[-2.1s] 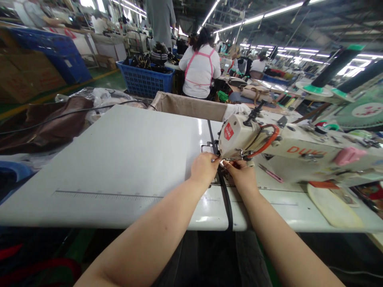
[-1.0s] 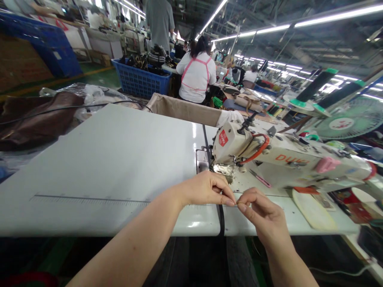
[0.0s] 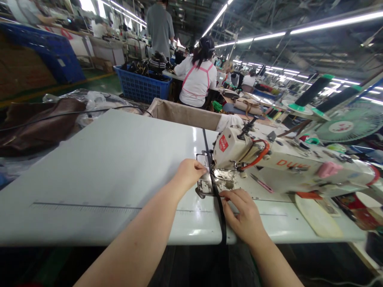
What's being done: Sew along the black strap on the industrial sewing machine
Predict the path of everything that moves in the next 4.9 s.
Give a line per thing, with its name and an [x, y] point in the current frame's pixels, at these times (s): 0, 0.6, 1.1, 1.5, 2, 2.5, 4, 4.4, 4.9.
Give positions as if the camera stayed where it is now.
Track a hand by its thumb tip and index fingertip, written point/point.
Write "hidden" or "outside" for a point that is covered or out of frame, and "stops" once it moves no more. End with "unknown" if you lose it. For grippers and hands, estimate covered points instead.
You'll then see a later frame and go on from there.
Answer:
long black strap: [217, 195] [217, 195] [218, 189] [216, 188] stops
right hand: [225, 199]/[220, 196] [223, 200]/[219, 197] [224, 203]/[217, 199] [218, 205]/[215, 204] [217, 206]/[216, 207] [216, 206]/[215, 207] stops

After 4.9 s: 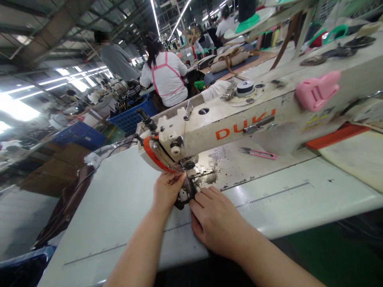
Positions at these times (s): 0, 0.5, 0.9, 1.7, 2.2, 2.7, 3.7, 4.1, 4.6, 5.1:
long black strap: [192, 188] [192, 189] [197, 207] [197, 207] [197, 207] [194, 215] [198, 186] [198, 183] [196, 182] [195, 181]
thin black sewing thread: [186, 173] [187, 173] [189, 173] [194, 170] [209, 173] hidden hidden hidden hidden hidden
left hand: [184, 175]/[183, 178] [184, 174]/[183, 178] [184, 173]/[185, 174] [189, 173]/[189, 174] [185, 175]/[183, 169] [184, 181]/[186, 181] [184, 177]/[190, 168] [185, 178]/[189, 169] [178, 181]/[182, 171] [178, 176]/[180, 176]
right hand: [194, 214]/[194, 214] [194, 212]/[193, 212] [200, 193]/[196, 197] [196, 169]/[197, 170] [217, 175]/[224, 177] [184, 266]/[195, 269] [205, 214]/[201, 193] [204, 213]/[200, 193] stops

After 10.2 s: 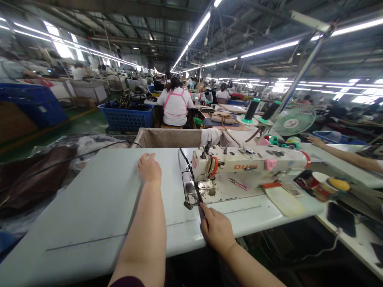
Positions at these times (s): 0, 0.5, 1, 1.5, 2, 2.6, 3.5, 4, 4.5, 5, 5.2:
long black strap: [199, 195] [202, 208] [206, 219] [206, 221] [206, 220] [207, 220] [207, 218] stops
left hand: [155, 161]/[155, 155] [185, 193]/[193, 189] [195, 207]/[201, 197] [200, 206]/[200, 204] [198, 204]/[201, 195] [199, 204]/[201, 201] [199, 204]/[200, 202] [199, 204]/[200, 203] [198, 203]/[201, 195] [198, 203]/[200, 197] [199, 204]/[201, 200]
right hand: [207, 217]/[201, 203] [216, 242]/[218, 251] [217, 253]/[214, 274] [218, 268]/outside [218, 266]/outside [219, 269]/outside [219, 253]/[215, 276] [219, 255]/[216, 276] [218, 255]/[216, 276] [219, 258]/[218, 277] [218, 259]/[217, 272]

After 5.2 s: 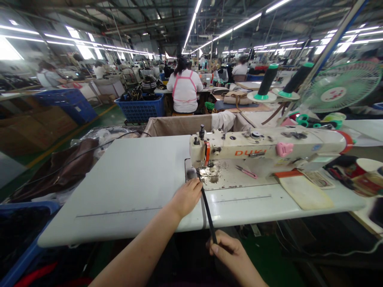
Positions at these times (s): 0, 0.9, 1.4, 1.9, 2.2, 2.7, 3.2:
left hand: [200, 190]/[202, 186] [200, 191]/[203, 187] [200, 190]/[202, 188] [194, 189]/[201, 178] [192, 187]/[199, 177] [194, 188]/[200, 178] [200, 191]/[203, 188]
right hand: [211, 244]/[212, 254] [211, 232]/[207, 247] [211, 234]/[209, 252] [212, 238]/[210, 231] [213, 241]/[212, 246] [212, 241]/[213, 256] [213, 244]/[214, 260]

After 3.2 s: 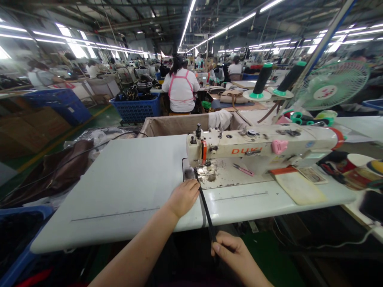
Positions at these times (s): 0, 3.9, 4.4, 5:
long black strap: [204, 203] [204, 192] [204, 198] [203, 202]

